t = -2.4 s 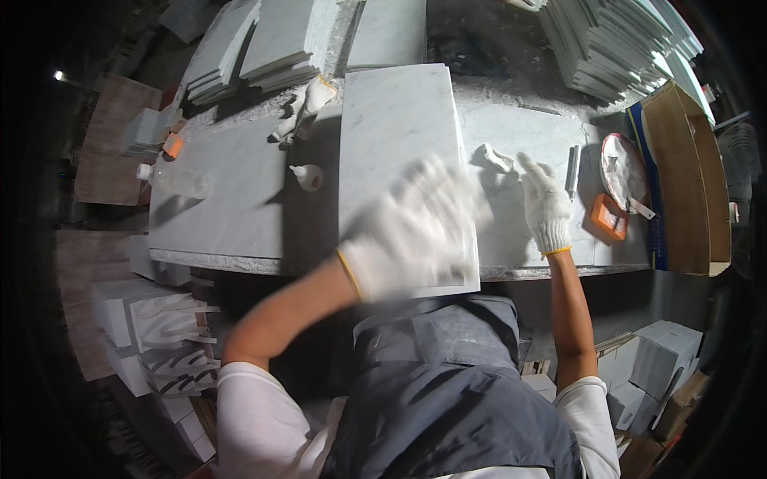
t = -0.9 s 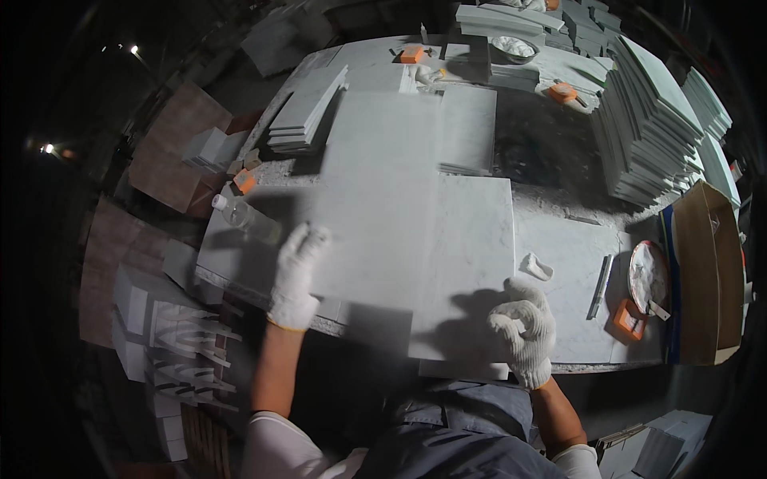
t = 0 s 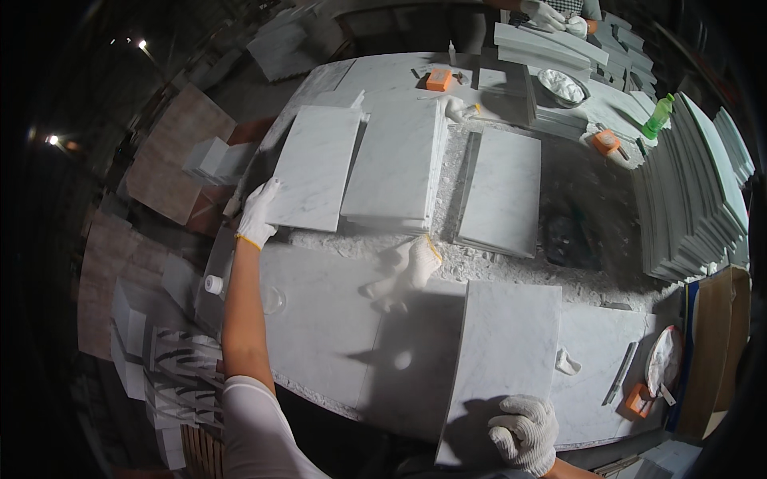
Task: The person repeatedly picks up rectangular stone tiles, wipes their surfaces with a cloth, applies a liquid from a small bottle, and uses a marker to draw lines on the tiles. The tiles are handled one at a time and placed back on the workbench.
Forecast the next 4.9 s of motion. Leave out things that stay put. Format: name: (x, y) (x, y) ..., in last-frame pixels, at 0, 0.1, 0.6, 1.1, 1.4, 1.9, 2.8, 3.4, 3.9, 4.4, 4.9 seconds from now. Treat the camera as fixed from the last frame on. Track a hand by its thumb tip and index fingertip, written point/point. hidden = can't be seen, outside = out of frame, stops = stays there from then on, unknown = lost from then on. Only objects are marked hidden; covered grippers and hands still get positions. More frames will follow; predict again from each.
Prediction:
white marble tile: (315, 165) (319, 164) (322, 162) (315, 132) (496, 195) (585, 215) (566, 206) (564, 203) (552, 199) (553, 198) (563, 170)
left hand: (272, 179)/(279, 179) (275, 176)/(281, 178) (281, 171)/(287, 175) (265, 149)/(272, 148) (435, 189)/(440, 196) (503, 433)/(525, 399) (500, 439)/(504, 414) (499, 436)/(513, 413) (501, 428)/(510, 416) (504, 427)/(513, 413) (496, 431)/(517, 409)
right hand: (488, 433)/(491, 422) (490, 434)/(487, 420) (495, 434)/(495, 410) (510, 405)/(521, 379) (564, 235)/(552, 225) (621, 219)/(615, 228) (591, 196)/(586, 205) (589, 197)/(586, 201) (589, 201)/(585, 186) (575, 195)/(573, 197) (596, 164)/(588, 171)

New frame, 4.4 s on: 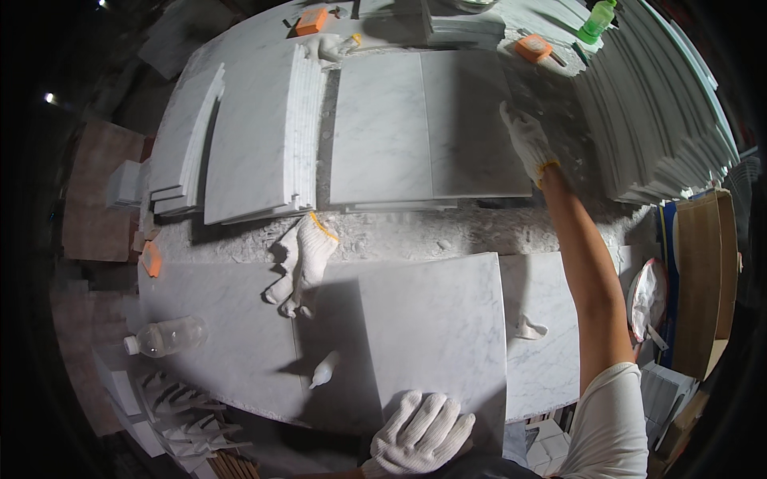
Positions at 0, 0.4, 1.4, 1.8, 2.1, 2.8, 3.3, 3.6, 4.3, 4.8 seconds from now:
white marble tile: (473, 123) (476, 87) (241, 131) stops
white marble tile: (436, 345) (436, 345) (436, 345) (436, 345) (436, 345) (436, 345) (436, 345) (436, 345) (436, 345) (439, 363)
left hand: (463, 424)/(468, 411) (458, 423)/(475, 397) (482, 421)/(482, 389) (482, 424)/(485, 395) (460, 426)/(476, 390) (497, 415)/(507, 364) (412, 470)/(388, 444) (475, 390)/(474, 331) (377, 460)/(376, 446) (375, 437)/(371, 415)
right hand: (503, 114)/(501, 117) (524, 73)/(515, 84) (270, 94)/(292, 100) (306, 68)/(308, 56) (527, 237)/(513, 189) (560, 382)/(560, 362) (543, 394)/(532, 389) (549, 390)/(533, 389) (536, 415)/(541, 396) (501, 442)/(508, 413)

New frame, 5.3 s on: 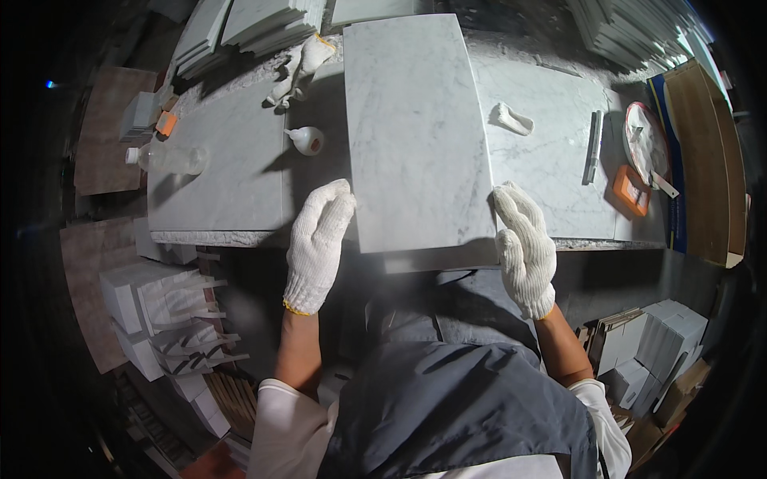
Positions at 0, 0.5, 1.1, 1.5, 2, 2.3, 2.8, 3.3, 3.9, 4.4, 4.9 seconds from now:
white marble tile: (417, 132) (408, 128) (438, 138) (534, 86) hidden hidden hidden hidden hidden hidden hidden
left hand: (347, 201)/(346, 189) (356, 174)/(349, 185) (391, 188)/(394, 180) (396, 188)/(390, 161) (450, 213)/(441, 182) (449, 210)/(447, 180) (449, 220)/(452, 185) (473, 227)/(470, 184) (512, 219)/(516, 146) (441, 201)/(429, 130) (449, 128)/(442, 70)
right hand: (503, 230)/(498, 198) (472, 265)/(478, 224) (456, 277)/(449, 246) (594, 169)/(554, 160) unknown

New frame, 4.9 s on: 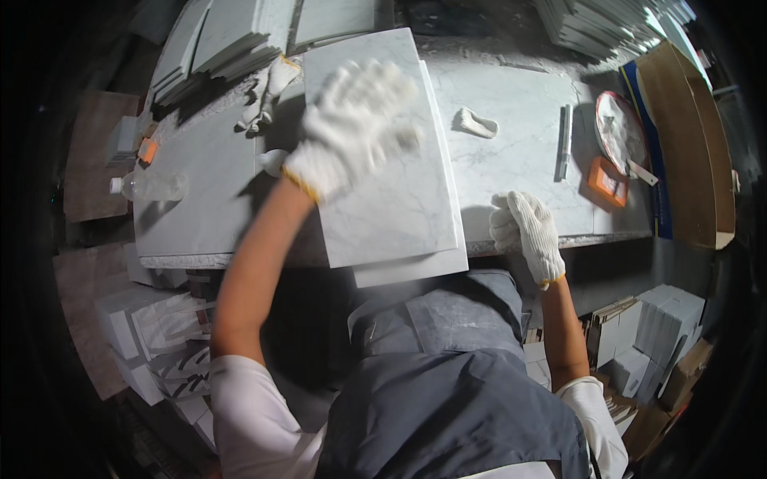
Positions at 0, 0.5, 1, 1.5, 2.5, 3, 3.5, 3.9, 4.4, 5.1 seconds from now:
flat metal scraper blade: (642, 174) (642, 174) (642, 174) (642, 174) (642, 174) (642, 174) (642, 174) (642, 174) (635, 170) (614, 153)
left hand: (410, 139)/(401, 81) (440, 315)/(453, 242) (433, 72)/(412, 27) (427, 357)/(438, 298) (375, 39)/(359, 31) (382, 37)/(365, 50) (456, 221)/(452, 170) (409, 248)/(405, 214) (405, 242)/(400, 214) (404, 238)/(399, 212)
right hand: (512, 195)/(500, 203) (517, 195)/(504, 202) (514, 197)/(502, 203) (509, 207)/(499, 209) (511, 209)/(500, 220) (501, 219)/(495, 220) (500, 224)/(495, 220) (565, 216)/(569, 206) (644, 178)/(648, 169) (630, 167)/(629, 162)

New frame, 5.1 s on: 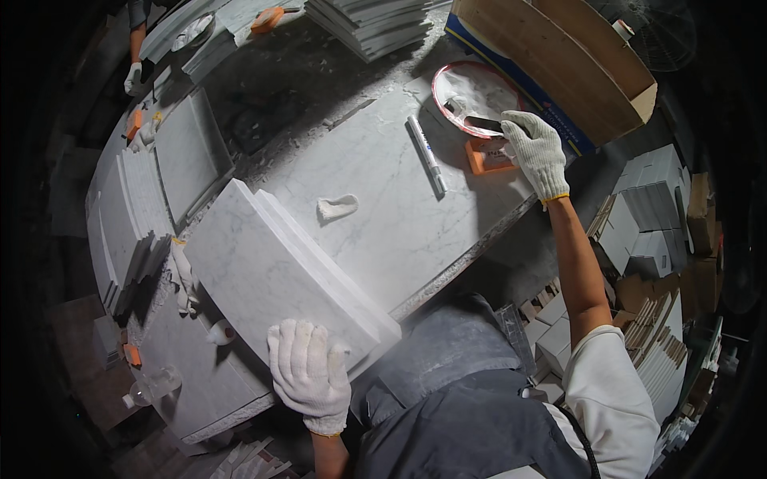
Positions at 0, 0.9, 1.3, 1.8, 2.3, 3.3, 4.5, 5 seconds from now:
flat metal scraper blade: (482, 123) (405, 162) (266, 241) (247, 260) (338, 234) (236, 276) (276, 337) (273, 334)
small white squeeze bottle: (221, 333) (221, 333) (221, 333) (221, 333) (221, 333) (226, 327) (206, 321) (211, 306)
left hand: (334, 348)/(317, 331) (342, 341)/(325, 329) (342, 344)/(326, 332) (341, 347)/(327, 333) (246, 360)/(225, 364) (236, 320)/(228, 329) (219, 319)/(193, 311) (220, 312)/(194, 298)
right hand: (505, 123)/(504, 117) (445, 155)/(438, 148) (280, 225)/(287, 212) (265, 256)/(258, 236) (359, 263)/(343, 249) (258, 273)/(237, 268) (313, 333)/(276, 318) (309, 339)/(276, 320)

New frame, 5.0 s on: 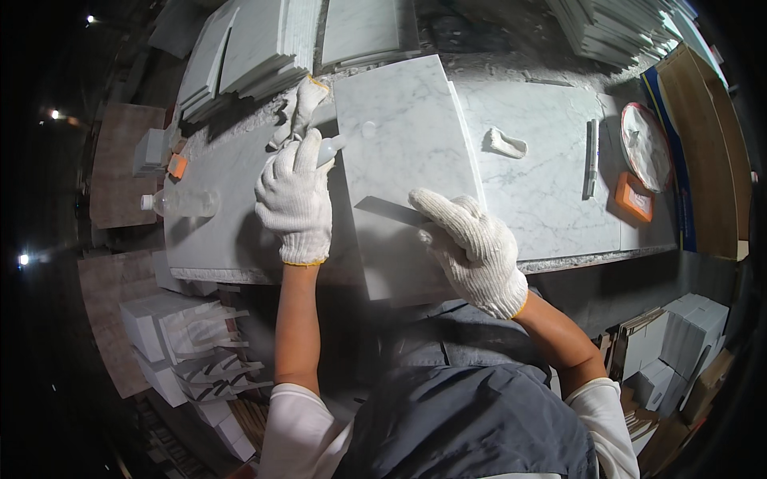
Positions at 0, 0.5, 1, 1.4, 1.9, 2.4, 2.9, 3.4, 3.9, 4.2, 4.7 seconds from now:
flat metal scraper blade: (389, 211) (389, 211) (390, 210) (390, 210) (392, 209) (537, 216) (531, 221) (660, 166) (641, 168) (648, 171) (650, 178)
small white squeeze bottle: (327, 150) (334, 147) (335, 146) (335, 146) (332, 146) (299, 173) (301, 180) stops
left hand: (326, 163)/(312, 132) (326, 159)/(317, 129) (324, 161)/(316, 131) (325, 161)/(317, 132) (326, 158)/(316, 131) (310, 173)/(298, 175) (311, 182)/(292, 177) (301, 219)/(271, 206) (304, 214)/(276, 199) (310, 211)/(278, 199) (312, 212)/(280, 201)
right hand: (426, 237)/(417, 197) (425, 237)/(418, 197) (426, 238)/(418, 196) (426, 239)/(417, 197) (429, 235)/(418, 195) (541, 253)/(537, 221) (535, 235)/(527, 231) (665, 194)/(671, 182) (649, 185)/(654, 177) (654, 183)/(657, 175) (658, 186)/(665, 174)

